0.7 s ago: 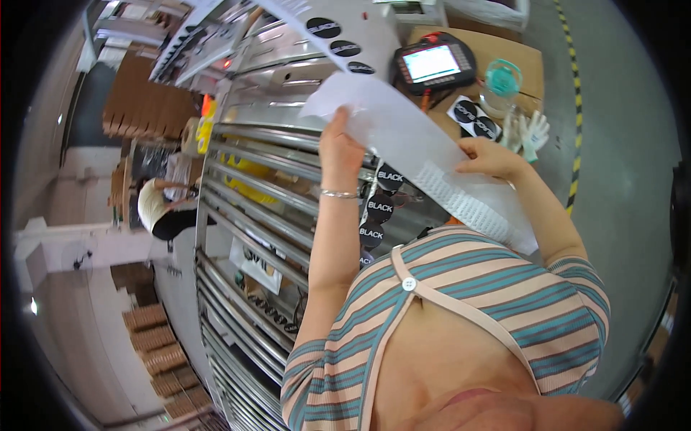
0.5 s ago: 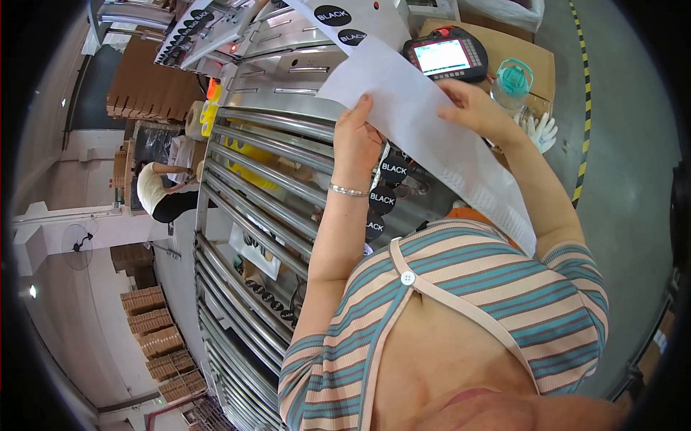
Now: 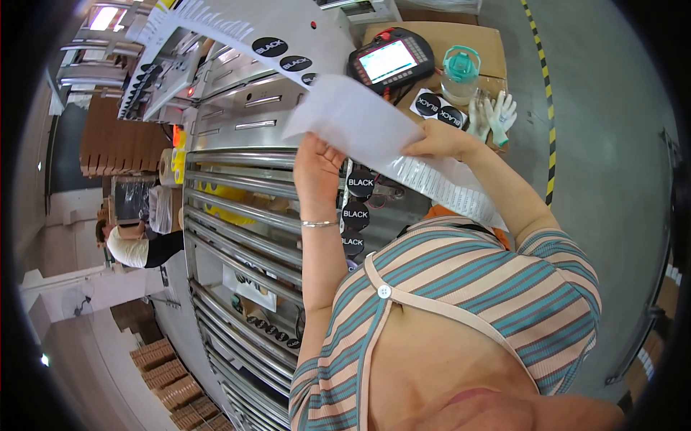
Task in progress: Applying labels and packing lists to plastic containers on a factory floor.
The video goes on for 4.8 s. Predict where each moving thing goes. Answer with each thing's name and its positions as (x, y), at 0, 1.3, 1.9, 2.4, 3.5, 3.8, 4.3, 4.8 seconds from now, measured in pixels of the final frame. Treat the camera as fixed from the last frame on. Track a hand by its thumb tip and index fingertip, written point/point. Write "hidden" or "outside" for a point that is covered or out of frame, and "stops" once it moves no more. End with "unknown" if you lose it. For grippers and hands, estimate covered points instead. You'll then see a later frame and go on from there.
long white label strip: (397, 153) (460, 123) (459, 76) (420, 41) outside outside outside outside
left hand: (308, 136)/(320, 128) (392, 66)/(390, 62) (406, 16)/(400, 12) (366, 20)/(364, 11) outside outside outside outside
right hand: (407, 157)/(401, 151) (497, 170)/(494, 165) (478, 115)/(474, 111) (449, 96)/(439, 88) outside outside outside outside

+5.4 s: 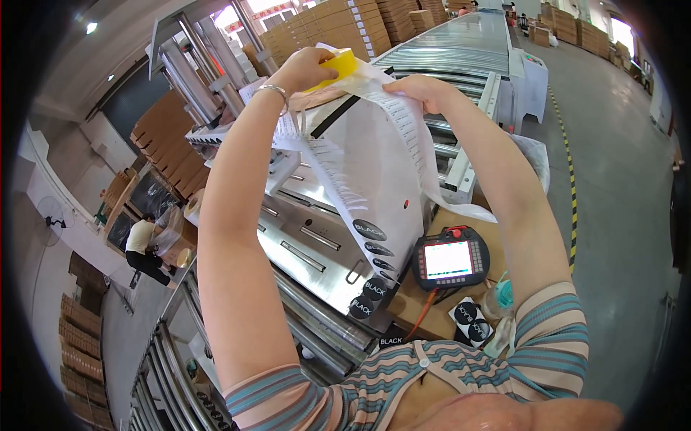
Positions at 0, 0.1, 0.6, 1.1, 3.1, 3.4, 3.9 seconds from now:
long white label strip: (405, 119) (404, 119) (417, 134) (398, 154) (417, 145) (410, 149) (408, 170)
left hand: (333, 73)/(331, 59) (335, 73)/(334, 59) (333, 85)/(334, 70) (329, 86)/(329, 70) (333, 72)/(330, 58) (334, 74)/(330, 62) (332, 399)/(332, 400)
right hand: (385, 89)/(383, 96) (384, 88)/(381, 96) (395, 87)/(390, 95) (405, 136)/(406, 136) (399, 115)/(407, 114) (399, 119)/(408, 115) (473, 305)/(470, 303)

